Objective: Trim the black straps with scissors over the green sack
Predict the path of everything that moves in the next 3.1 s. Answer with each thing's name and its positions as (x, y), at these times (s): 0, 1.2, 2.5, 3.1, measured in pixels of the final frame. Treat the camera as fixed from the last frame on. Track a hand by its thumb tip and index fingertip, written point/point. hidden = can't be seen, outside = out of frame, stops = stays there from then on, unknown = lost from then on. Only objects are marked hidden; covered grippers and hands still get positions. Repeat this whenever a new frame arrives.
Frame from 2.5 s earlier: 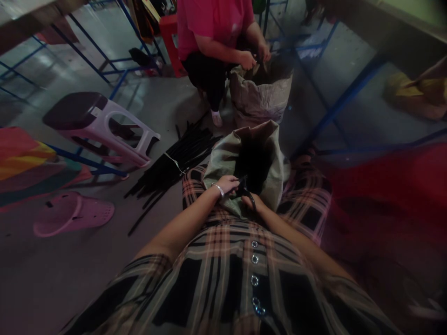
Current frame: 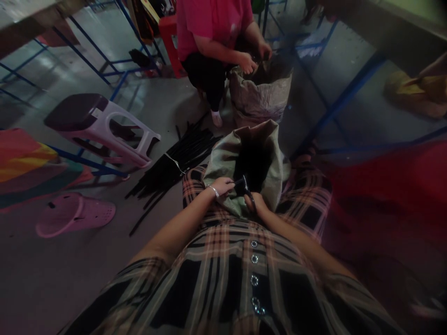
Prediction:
left hand: (236, 185)/(236, 187) (241, 185)/(241, 184) (250, 185)/(245, 184) (239, 173)/(236, 177)
right hand: (245, 197)/(247, 203) (244, 199)/(244, 201) (244, 193)/(249, 194) (300, 160)/(303, 157)

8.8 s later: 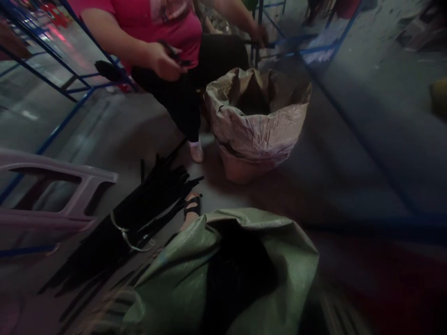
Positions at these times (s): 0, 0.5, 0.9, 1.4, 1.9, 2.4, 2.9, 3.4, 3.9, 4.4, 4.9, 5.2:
green woven sack: (230, 274) (226, 318) outside outside stops
left hand: (140, 284)/(153, 285) outside outside unknown

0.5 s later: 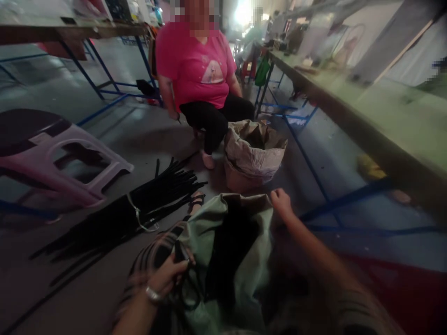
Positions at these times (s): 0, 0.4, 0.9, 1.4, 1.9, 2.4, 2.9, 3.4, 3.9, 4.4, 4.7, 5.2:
black-handled scissors: (186, 277) (181, 280) (206, 297) (242, 310) (236, 312) (237, 306) (231, 303) (229, 304) (231, 299) (228, 304) (228, 308) (231, 301)
small bunch of black straps: (180, 256) (168, 263) (195, 287) (198, 307) (215, 295) (223, 292) (218, 294) (215, 297) (216, 292) (217, 296) (219, 294) (218, 291)
green woven sack: (229, 251) (227, 262) stops
left hand: (189, 261)/(190, 259) (182, 270)/(184, 262) (215, 299)/(207, 288) (202, 303)/(204, 289) (214, 304)/(217, 277) (219, 302)/(228, 279) (218, 296)/(221, 280) (214, 295)/(215, 287) (213, 289)/(212, 279) (219, 291)/(220, 277) (219, 291)/(220, 279) (212, 290)/(215, 288)
right hand: (273, 191)/(272, 192) (245, 238)/(244, 235) (218, 321)/(219, 300) (230, 325)/(229, 306) (225, 323)/(226, 310) (228, 316)/(232, 314) (225, 320)/(228, 327) (223, 316)/(227, 326) (224, 313)/(225, 322) (222, 317)/(221, 310) (222, 320)/(223, 321) (225, 315)/(227, 325)

